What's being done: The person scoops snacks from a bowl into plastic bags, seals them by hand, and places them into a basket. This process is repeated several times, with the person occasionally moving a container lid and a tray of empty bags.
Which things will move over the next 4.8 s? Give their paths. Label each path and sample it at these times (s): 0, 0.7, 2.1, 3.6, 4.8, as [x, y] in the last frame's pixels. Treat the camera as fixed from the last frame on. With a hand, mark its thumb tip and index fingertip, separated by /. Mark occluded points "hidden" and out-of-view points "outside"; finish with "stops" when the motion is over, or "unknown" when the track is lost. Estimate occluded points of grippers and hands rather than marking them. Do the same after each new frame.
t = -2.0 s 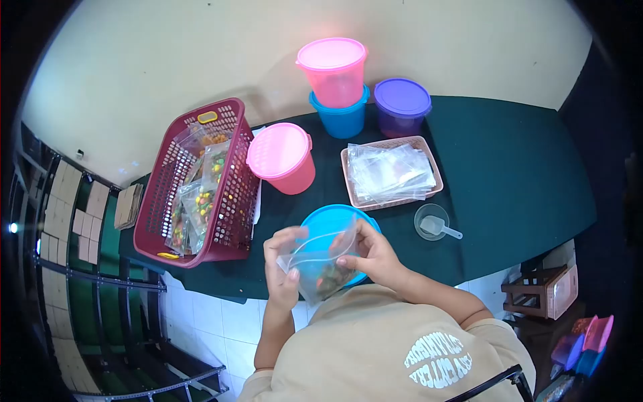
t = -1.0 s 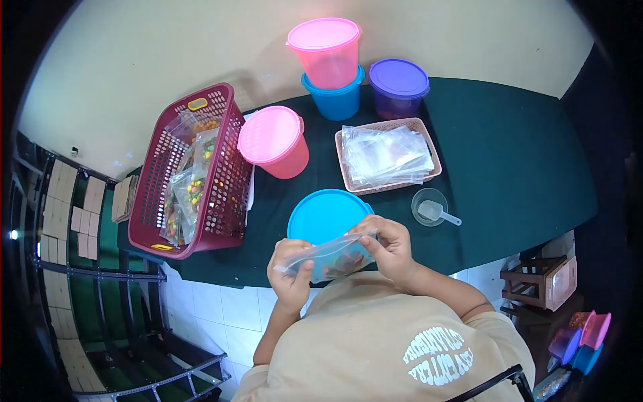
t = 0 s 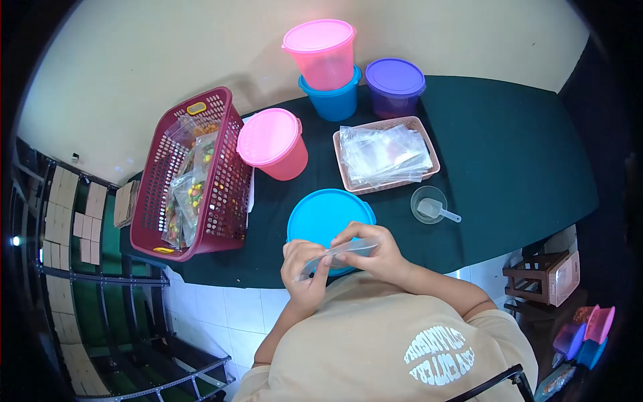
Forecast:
clear zip bag of snacks: [337, 254] [337, 257] [341, 201] [196, 165] [196, 165]
left hand: [330, 255]/[325, 255] [333, 261]/[328, 261] [260, 226]/[271, 208] [184, 246]/[179, 238] [294, 238]/[296, 216]
right hand: [337, 260]/[336, 250] [341, 253]/[343, 248] [356, 241]/[349, 234] [321, 166]/[326, 159] [326, 283]/[313, 272]

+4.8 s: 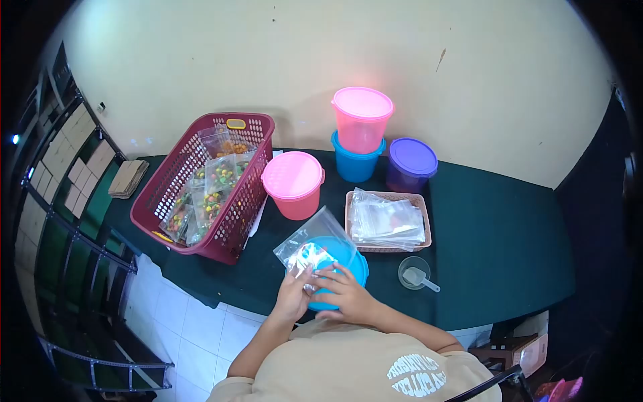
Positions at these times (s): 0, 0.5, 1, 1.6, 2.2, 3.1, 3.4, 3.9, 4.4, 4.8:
clear zip bag: [313, 247] [319, 277] [341, 264] [347, 267] [317, 275] [281, 292] [270, 293] [257, 286] [260, 283] [243, 299]
round blue lid: [335, 267] [335, 267] [335, 267] [335, 267] [335, 267] [328, 273] [326, 273] [331, 266] [359, 206] [296, 180]
left hand: [308, 264]/[311, 248] [284, 271]/[294, 266] [346, 297]/[336, 290] [337, 291]/[338, 292] [324, 291]/[319, 270] [309, 316]/[270, 266] [301, 313]/[251, 270] [290, 305]/[241, 265] [292, 303]/[245, 261] [275, 318]/[225, 280]
right hand: [321, 312]/[313, 299] [363, 290]/[357, 289] [335, 304]/[341, 301] [337, 305]/[350, 304] [355, 286]/[351, 275] [350, 305]/[347, 294] [349, 310]/[346, 303] [352, 307]/[352, 302] [367, 238]/[370, 234] [304, 206]/[304, 202]

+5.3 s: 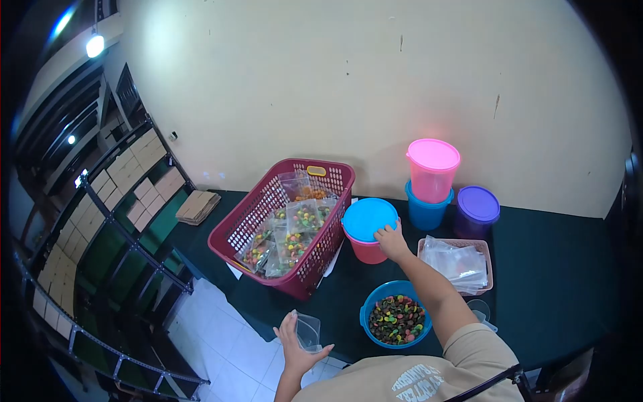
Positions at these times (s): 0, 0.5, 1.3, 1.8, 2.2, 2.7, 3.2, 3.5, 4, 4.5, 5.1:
clear zip bag: [307, 333] [324, 317] [355, 317] [353, 326] [367, 320] [364, 322] [371, 317] [385, 320] [391, 320] [389, 319] [375, 310]
round blue lid: [370, 219] [383, 237] stops
blue snack tub: [396, 315] [396, 315] [396, 315] [396, 315] [407, 305] [400, 308] stops
translucent plastic scoop: [484, 321] [479, 314] [470, 303] [396, 303] [393, 304] [407, 295] [411, 283] [409, 288] [407, 293] [398, 297] [402, 267]
pink bucket with pink lid: [370, 237] [381, 252] stops
left hand: [333, 349]/[294, 315] [346, 339]/[315, 300] [369, 331]/[353, 297] [367, 331]/[361, 304] [384, 335]/[376, 298] [380, 335]/[366, 303] [391, 336]/[377, 295] [402, 338]/[390, 295] [408, 340]/[398, 297] [398, 333]/[413, 291] [383, 323]/[381, 289]
right hand: [380, 244]/[377, 237] [403, 268]/[402, 255] [486, 315]/[492, 316] [420, 308]/[421, 303] [410, 317]/[413, 318] [429, 303]/[434, 308] [432, 295]/[436, 298] [428, 299]/[434, 298] [417, 301]/[426, 294] [407, 310]/[406, 300] [468, 264]/[474, 260]

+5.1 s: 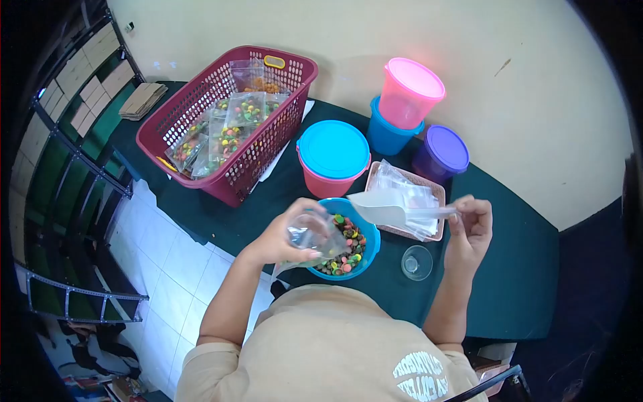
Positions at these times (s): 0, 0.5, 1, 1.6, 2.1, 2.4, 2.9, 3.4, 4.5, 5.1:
clear zip bag: [310, 239] [285, 257] [319, 264] [313, 266] [290, 266] [278, 265] [287, 251] [299, 255] [295, 251] [267, 229]
blue snack tub: [340, 239] [340, 239] [363, 246] [360, 249] [346, 240] [332, 247] stops
translucent plastic scoop: [394, 209] [364, 246] [366, 258] [356, 272] [364, 247] [365, 241] [361, 241] [349, 252] [402, 195] [420, 267]
left hand: [318, 258]/[322, 212] [300, 247]/[288, 232] [333, 250]/[328, 228] [324, 253]/[319, 230] [304, 253]/[297, 231] [294, 257]/[282, 234] [312, 272]/[296, 227] [325, 276]/[320, 235] [260, 228]/[309, 200] [221, 195]/[243, 177]
right hand: [442, 214]/[451, 212] [376, 255]/[378, 254] [379, 275]/[382, 272] [371, 286]/[375, 284] [388, 263]/[391, 262] [395, 255]/[397, 254] [399, 247]/[402, 247] [385, 250]/[392, 247] [458, 225]/[470, 222] [433, 281]/[436, 280]

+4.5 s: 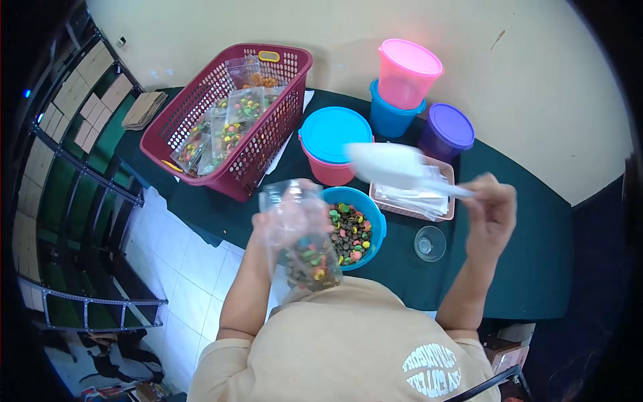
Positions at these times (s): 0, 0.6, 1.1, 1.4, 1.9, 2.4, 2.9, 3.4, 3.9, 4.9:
clear zip bag: [299, 236] [273, 218] [244, 228] [238, 234] [242, 216] [255, 216] [248, 215] [279, 206] [371, 223] [377, 249]
round blue lid: [336, 135] [336, 135] [335, 132] [335, 134] [331, 213] [345, 223] [337, 224] [343, 224] [357, 221] [357, 221]
translucent plastic scoop: [402, 169] [433, 248] stops
left hand: [263, 215]/[310, 185] [224, 188]/[246, 169] [242, 227]/[228, 193] [239, 237]/[229, 207] [245, 221]/[239, 189] [261, 226]/[244, 186] [246, 222]/[233, 193] [268, 219]/[264, 177] [345, 217]/[351, 198] [354, 240]/[347, 239]
right hand: [463, 196]/[474, 192] [447, 261]/[450, 261] [346, 176]/[345, 163] [345, 165]/[344, 162] [358, 251]/[356, 248] [358, 266]/[355, 263] [354, 268]/[351, 264] [344, 257]/[348, 238] [389, 233]/[389, 233] [401, 250]/[405, 241]

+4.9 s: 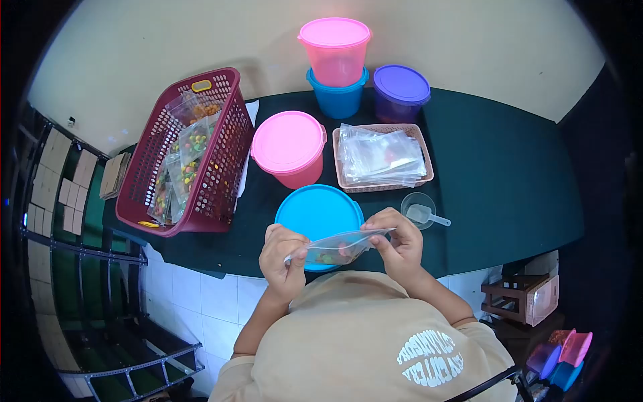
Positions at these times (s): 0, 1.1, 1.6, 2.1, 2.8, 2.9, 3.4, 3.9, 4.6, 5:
clear zip bag: [338, 248] [341, 250] [343, 249] [347, 244] [350, 241] [350, 242] [351, 243] [353, 241] [353, 211] [347, 235]
left hand: [308, 248]/[304, 248] [313, 244]/[306, 244] [324, 244]/[317, 245] [335, 244]/[329, 244] [341, 244]/[336, 242] [341, 244]/[336, 242] [340, 246]/[335, 244] [332, 244]/[325, 243] [338, 235]/[333, 223] [338, 237]/[333, 235]
right hand: [366, 241]/[367, 230] [365, 238]/[365, 235] [359, 241]/[360, 233] [353, 247]/[355, 238] [347, 247]/[349, 238] [347, 247]/[349, 239] [357, 232]/[358, 227] [377, 214]/[376, 212] [345, 244]/[346, 223] [355, 241]/[360, 233]

